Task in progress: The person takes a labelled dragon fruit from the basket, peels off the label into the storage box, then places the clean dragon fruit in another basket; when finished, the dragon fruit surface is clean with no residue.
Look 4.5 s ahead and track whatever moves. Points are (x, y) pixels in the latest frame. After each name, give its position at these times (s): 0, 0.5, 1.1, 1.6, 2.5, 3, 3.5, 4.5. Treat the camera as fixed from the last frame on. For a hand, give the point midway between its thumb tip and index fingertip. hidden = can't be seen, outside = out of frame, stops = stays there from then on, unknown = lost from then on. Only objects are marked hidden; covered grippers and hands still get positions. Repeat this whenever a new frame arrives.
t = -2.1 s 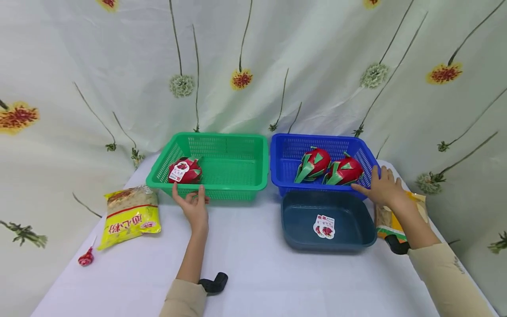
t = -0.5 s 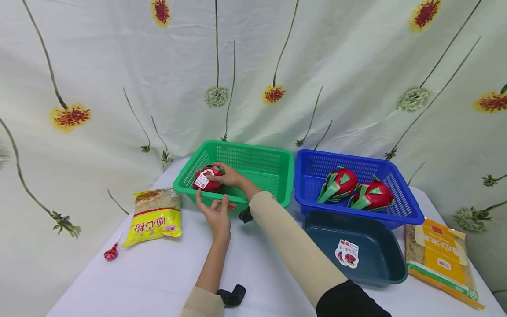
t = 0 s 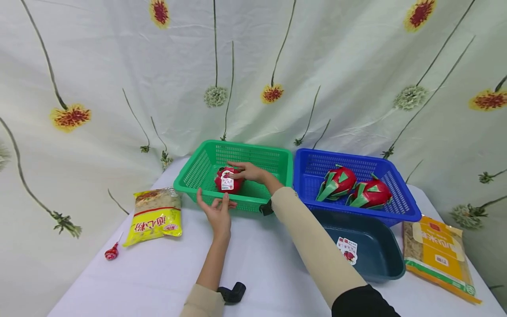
red dragon fruit with green scales: (229, 180) (231, 179) (231, 179) (236, 175) (291, 223) (269, 260) (258, 246) (261, 241)
white and red fruit label sticker: (227, 180) (234, 178) (239, 175) (245, 169) (310, 228) (284, 262) (271, 250) (269, 242)
left hand: (204, 190) (204, 190) (204, 190) (204, 190) (204, 186) (205, 185) (205, 185) (257, 238)
right hand: (218, 169) (220, 172) (223, 173) (230, 168) (293, 225) (268, 261) (256, 249) (263, 243)

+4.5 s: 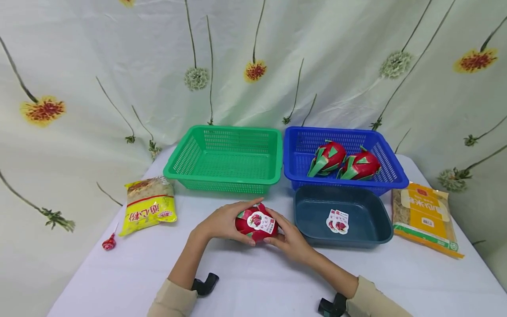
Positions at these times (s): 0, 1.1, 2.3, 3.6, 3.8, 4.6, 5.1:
white and red fruit label sticker: (261, 223) (265, 221) (336, 212) (331, 216) stops
right hand: (255, 224) (267, 214) (331, 197) (317, 214) (317, 214) (317, 215) (357, 173)

